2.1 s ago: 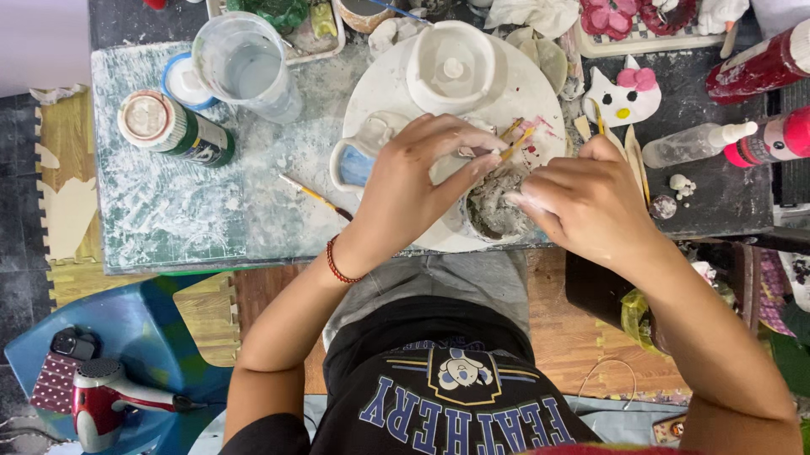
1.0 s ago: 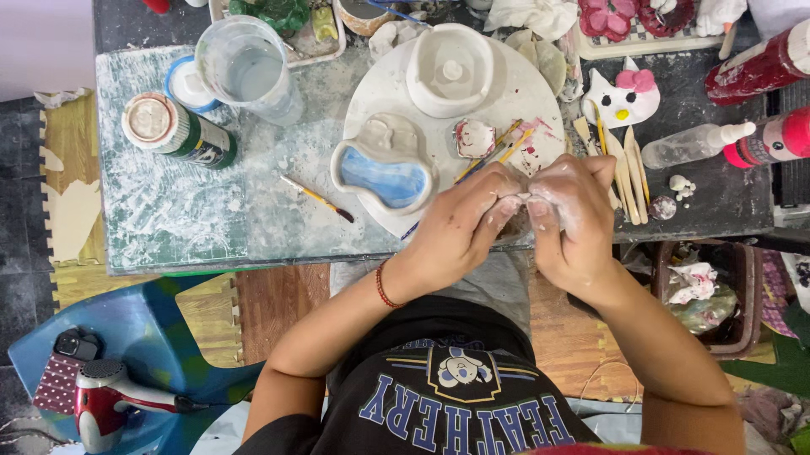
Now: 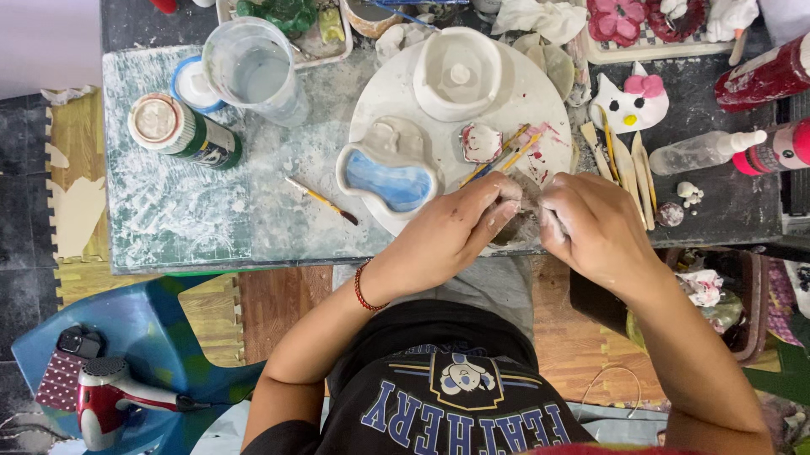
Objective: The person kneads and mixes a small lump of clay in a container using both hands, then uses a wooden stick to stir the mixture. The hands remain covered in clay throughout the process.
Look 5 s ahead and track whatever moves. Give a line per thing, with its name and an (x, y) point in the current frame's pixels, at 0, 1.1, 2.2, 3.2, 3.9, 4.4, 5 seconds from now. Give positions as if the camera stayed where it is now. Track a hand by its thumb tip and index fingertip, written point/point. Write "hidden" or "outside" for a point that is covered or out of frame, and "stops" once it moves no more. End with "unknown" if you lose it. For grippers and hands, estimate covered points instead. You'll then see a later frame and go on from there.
left hand: (513, 214)/(516, 199) (500, 199)/(503, 193) (528, 215)/(536, 235) (511, 197)/(511, 192) (501, 192)/(496, 194) stops
right hand: (543, 216)/(549, 200) (530, 211)/(556, 212) (526, 224)/(549, 222) (525, 222)/(545, 222) (528, 216)/(539, 206) (540, 216)/(543, 209) (516, 227)/(553, 218)

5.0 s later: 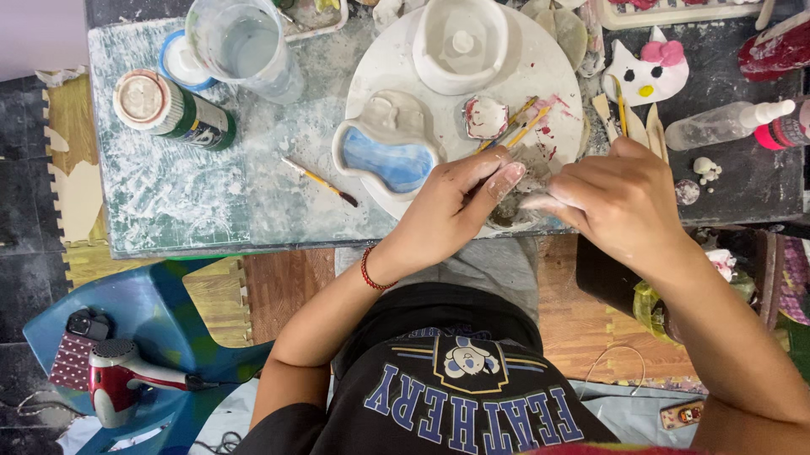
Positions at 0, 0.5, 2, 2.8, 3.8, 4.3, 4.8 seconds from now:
left hand: (516, 176)/(510, 179) (523, 174)/(516, 186) (526, 188)/(528, 172) (537, 190)/(542, 184) (536, 203)/(545, 194) (533, 201)/(533, 191) (528, 198)/(526, 180)
right hand: (527, 210)/(567, 201) (538, 213)/(558, 183) (549, 192)/(557, 190) (534, 182)/(557, 189) (533, 208)/(549, 212) (544, 201)/(559, 194) (540, 203)/(559, 197)

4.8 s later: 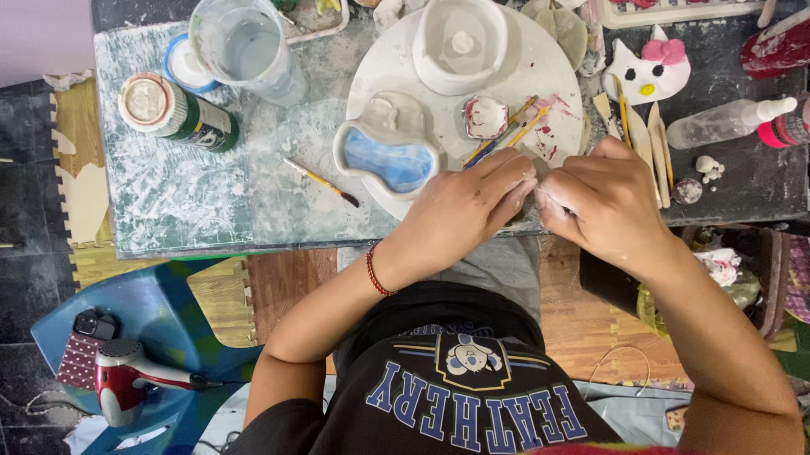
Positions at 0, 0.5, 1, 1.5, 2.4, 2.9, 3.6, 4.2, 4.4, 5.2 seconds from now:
small cup of grey clay: (526, 196) (526, 196) (526, 196) (526, 196) (505, 188) (489, 193) (512, 181) (523, 181) (530, 181) (519, 182)
wooden stirring stick: hidden hidden hidden hidden hidden hidden (585, 201) (575, 212) (602, 213) (634, 220)
yellow paintbrush with pale tip: (526, 128) (526, 128) (526, 128) (526, 128) (526, 128) (528, 136) (601, 137) (547, 112) stops
left hand: (527, 196)/(524, 178) (528, 192)/(513, 182) (531, 194)/(523, 182) (497, 182)/(508, 163) (515, 244)/(475, 149) (508, 243)/(469, 147) (517, 237)/(479, 143) (533, 230)/(492, 143) (537, 228)/(500, 142) (541, 230)/(480, 149)
right hand: (540, 200)/(558, 195) (531, 202)/(556, 206) (544, 198)/(558, 184) (565, 191)/(569, 180) (549, 132)/(544, 103) (553, 148)/(556, 125) (624, 167)/(623, 152) (572, 226)/(586, 211) (601, 227)/(618, 209) (657, 230)/(656, 227)

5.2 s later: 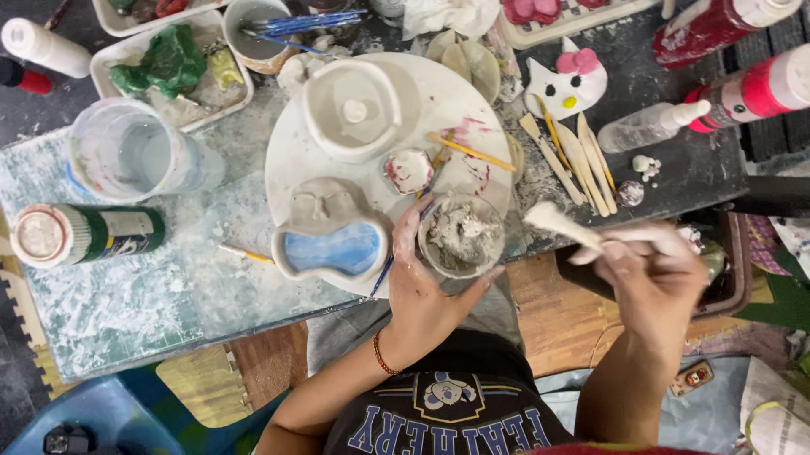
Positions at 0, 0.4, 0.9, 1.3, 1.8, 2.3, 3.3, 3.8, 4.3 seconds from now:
small cup of grey clay: (461, 236) (458, 244) (462, 244) (465, 242) (466, 246) (467, 246) (466, 244) (469, 246) (469, 250)
wooden stirring stick: (585, 236) (620, 233) (581, 244) (504, 264) (540, 261) (513, 273) (551, 274) (549, 265) (535, 248)
left hand: (496, 268)/(414, 212) (487, 277)/(404, 214) (490, 276)/(414, 207) (488, 279)/(422, 203) (488, 281)/(427, 205) (490, 284)/(429, 206) (485, 280)/(426, 207) (486, 285)/(427, 209) (483, 292)/(430, 210)
right hand: (608, 241)/(607, 239) (653, 237)/(653, 253) (564, 273)/(574, 237) (513, 308)/(521, 278) (564, 284)/(558, 266) (564, 294)/(558, 281) (597, 305)/(565, 275) (591, 281)/(564, 267) (548, 248)/(544, 238)

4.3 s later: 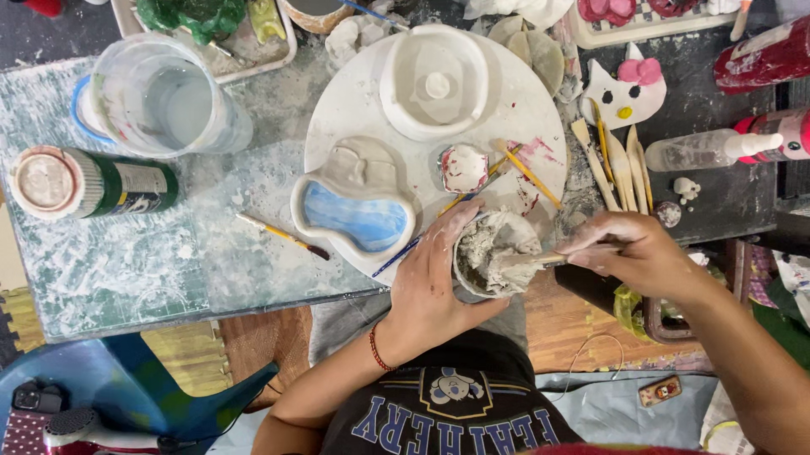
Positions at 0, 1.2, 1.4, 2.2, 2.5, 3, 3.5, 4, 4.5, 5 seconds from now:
wooden stirring stick: (557, 257) (539, 238) (543, 249) (555, 278) (589, 291) (562, 277) (537, 279) (524, 283) (523, 281) (563, 302)
right hand: (569, 258)/(567, 247) (636, 285)/(566, 250) (616, 281)/(560, 246) (569, 274)/(564, 284) (619, 302)/(606, 287) (561, 284)/(569, 268) (536, 296)/(536, 274) (554, 315)/(525, 293) (573, 333)/(549, 305) (658, 366)/(595, 323)

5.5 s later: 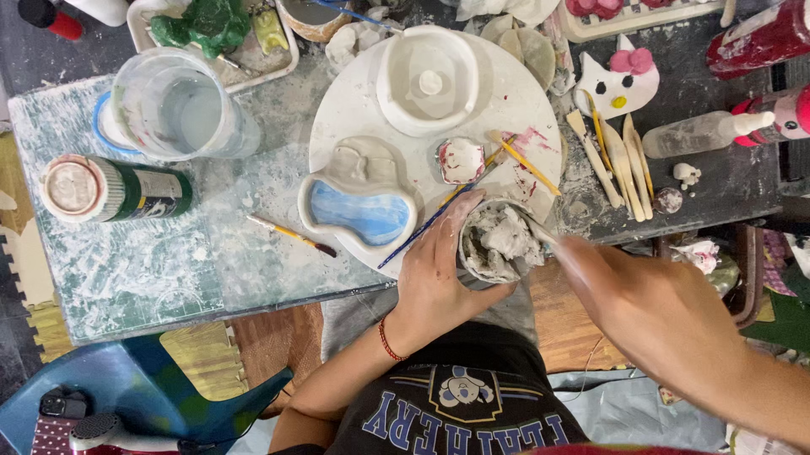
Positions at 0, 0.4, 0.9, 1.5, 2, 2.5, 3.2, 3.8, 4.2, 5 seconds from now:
small cup of grey clay: (501, 241) (500, 243) (498, 245) (500, 247) (500, 250) (502, 247) (513, 241) (513, 239) (512, 237) (520, 231)
wooden stirring stick: (547, 238) (573, 217) (510, 201) (515, 282) (532, 291) (522, 287) (579, 284) (577, 265) (542, 271) hidden
left hand: (510, 278)/(471, 195) (511, 282)/(470, 197) (503, 290)/(470, 202) (500, 292)/(478, 199) (506, 290)/(475, 203) (508, 290)/(472, 198) (519, 285)/(475, 199) (519, 284)/(477, 195) (521, 283)/(481, 193) (514, 270)/(485, 187)
right hand: (584, 282)/(577, 248) (575, 222)/(584, 206) (591, 113)/(596, 172) (535, 410)/(575, 382) (579, 392)/(622, 380) (650, 352)/(630, 366) (682, 406)/(661, 400) (690, 389)/(626, 377) (670, 337)/(600, 350) (497, 318)/(522, 334)

